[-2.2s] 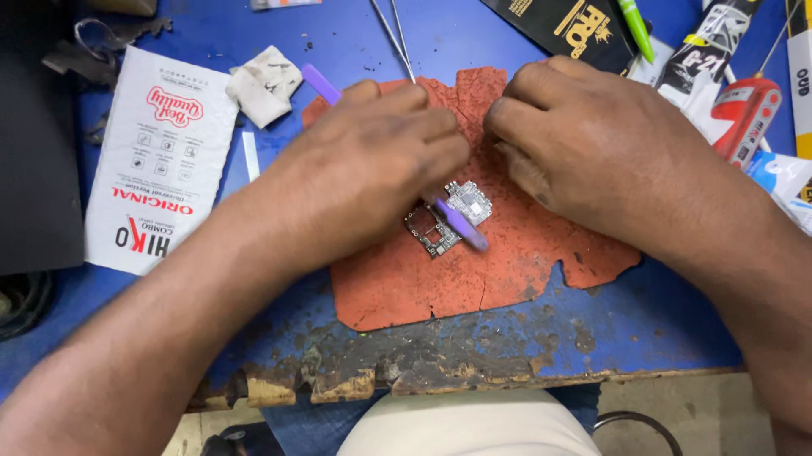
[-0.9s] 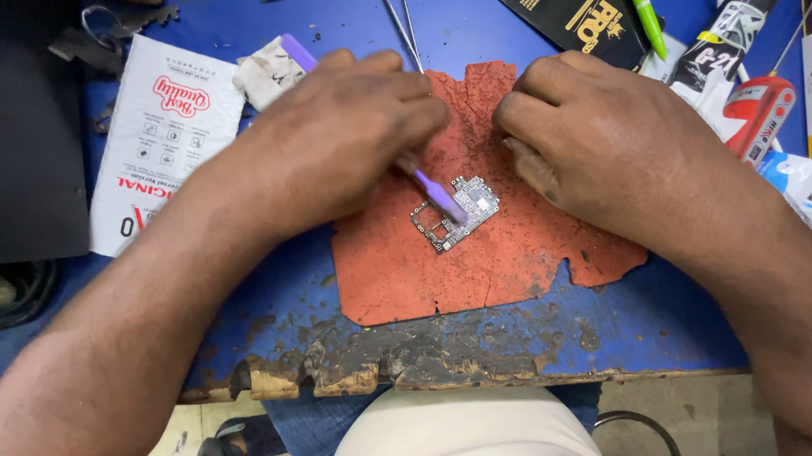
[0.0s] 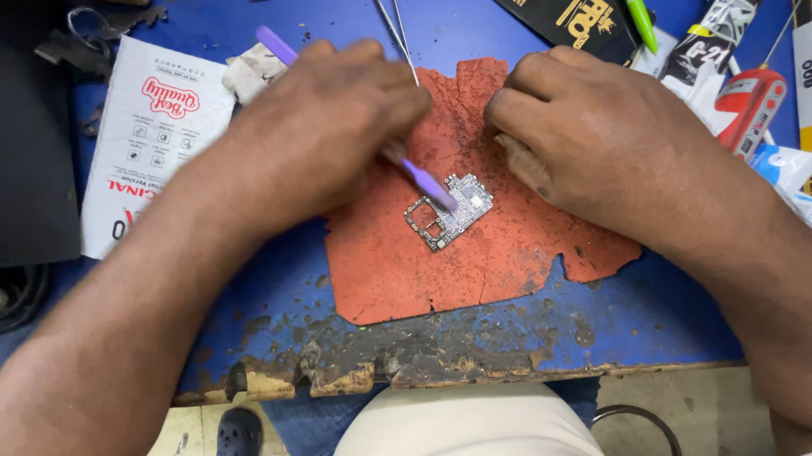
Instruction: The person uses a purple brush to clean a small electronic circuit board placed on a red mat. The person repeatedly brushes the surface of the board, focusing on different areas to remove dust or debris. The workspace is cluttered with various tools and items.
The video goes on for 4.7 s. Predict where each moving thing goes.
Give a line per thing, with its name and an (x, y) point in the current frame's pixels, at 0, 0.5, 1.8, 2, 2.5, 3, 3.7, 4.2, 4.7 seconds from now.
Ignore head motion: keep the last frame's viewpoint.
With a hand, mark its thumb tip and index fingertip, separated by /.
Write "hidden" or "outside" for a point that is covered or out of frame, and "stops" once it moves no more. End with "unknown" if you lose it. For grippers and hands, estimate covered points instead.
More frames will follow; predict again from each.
purple toothbrush: (416, 174) (435, 210) (422, 186) (443, 215) (433, 189) (430, 173) (430, 176) (440, 184) (457, 196)
left hand: (382, 144)/(395, 137) (419, 174)/(428, 177) (394, 154)/(405, 149) (428, 184)/(441, 180) (422, 163)/(426, 157) (409, 143)/(414, 136) (410, 149)/(411, 142) (421, 163)/(431, 160) (442, 158)/(444, 150)

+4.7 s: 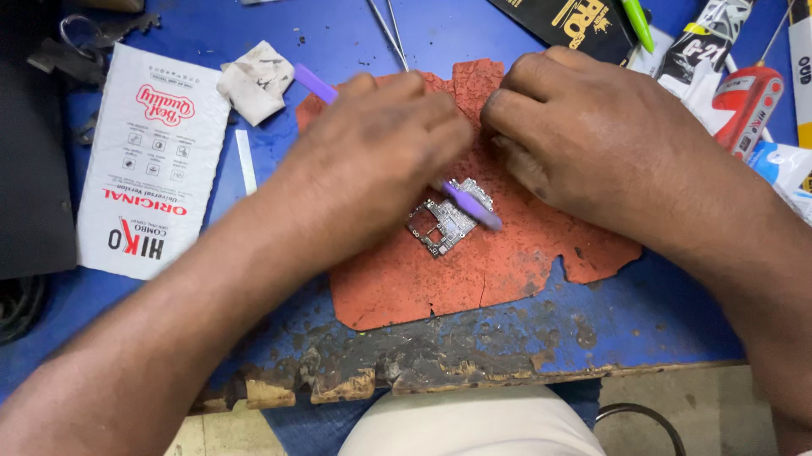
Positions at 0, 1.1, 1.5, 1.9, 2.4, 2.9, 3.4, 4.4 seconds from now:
purple toothbrush: (457, 195) (441, 166) (461, 204) (447, 197) (445, 206) (421, 182) (440, 210) (418, 189)
left hand: (442, 157)/(443, 149) (420, 140)/(425, 126) (448, 169)/(444, 164) (431, 166)/(430, 167) (428, 173)/(431, 168) (393, 153)/(398, 148) (432, 173)/(427, 169) (392, 159)/(401, 152)

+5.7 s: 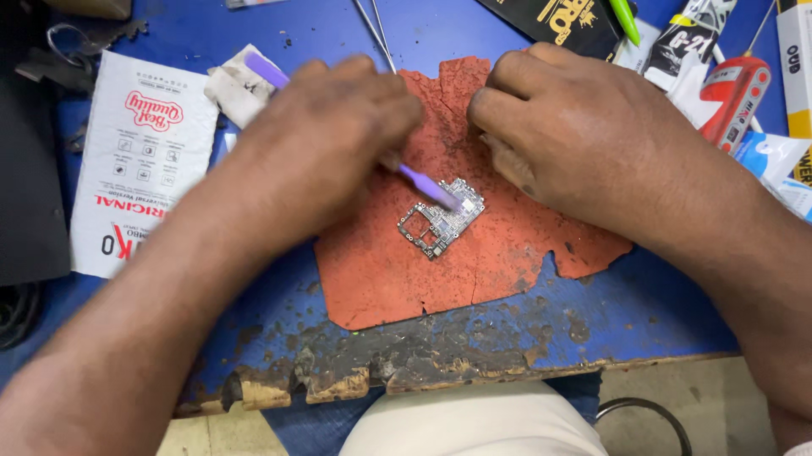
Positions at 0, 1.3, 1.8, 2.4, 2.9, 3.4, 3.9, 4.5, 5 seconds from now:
purple toothbrush: (416, 179) (439, 194) (432, 193) (424, 193) (442, 223) (410, 189) (429, 226) stops
left hand: (385, 147)/(397, 144) (414, 162)/(410, 164) (413, 172)/(412, 165) (404, 166)/(413, 159) (426, 189)/(429, 190) (384, 164)/(392, 158) (412, 193)/(424, 185) (409, 187)/(412, 188) (413, 192)/(412, 193)

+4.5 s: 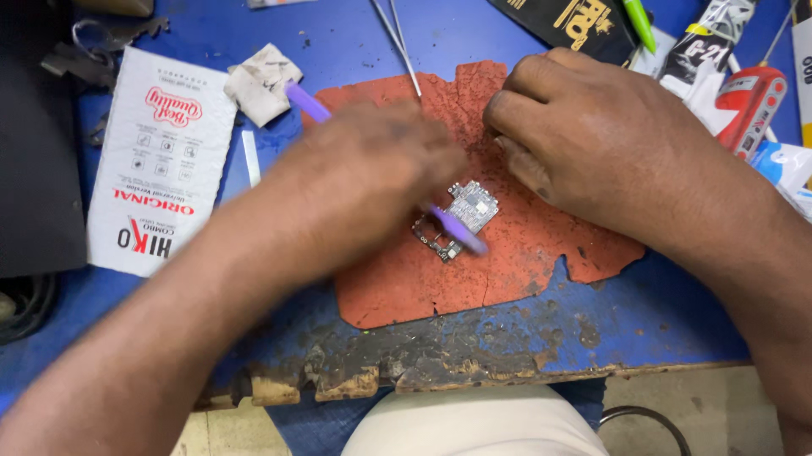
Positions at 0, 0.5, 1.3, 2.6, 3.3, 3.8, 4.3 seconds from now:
purple toothbrush: (444, 218) (444, 218) (421, 186) (419, 126) (447, 206) (454, 218) (462, 207)
left hand: (428, 185)/(431, 185) (432, 189)/(430, 190) (396, 160)/(404, 150) (367, 117)/(386, 93) (413, 191)/(414, 180) (419, 206)/(422, 198) (431, 204)/(436, 193)

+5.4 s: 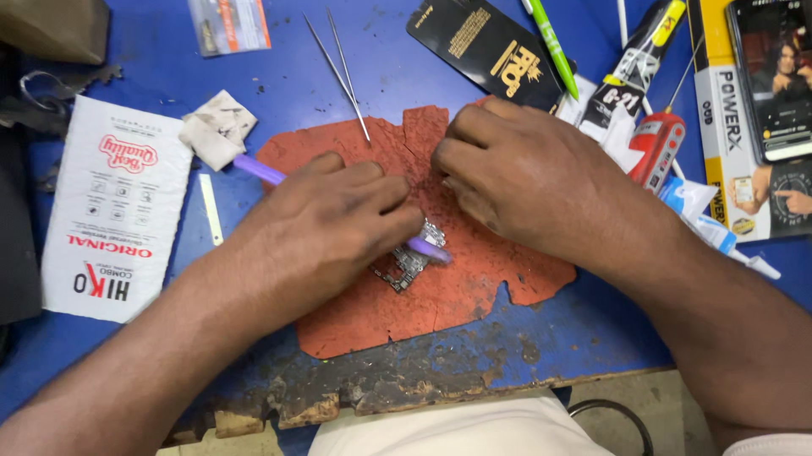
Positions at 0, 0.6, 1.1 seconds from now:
purple toothbrush: (416, 243) (405, 235) (393, 205)
left hand: (391, 244)/(396, 231) (393, 225)/(399, 219) (350, 215)/(367, 196)

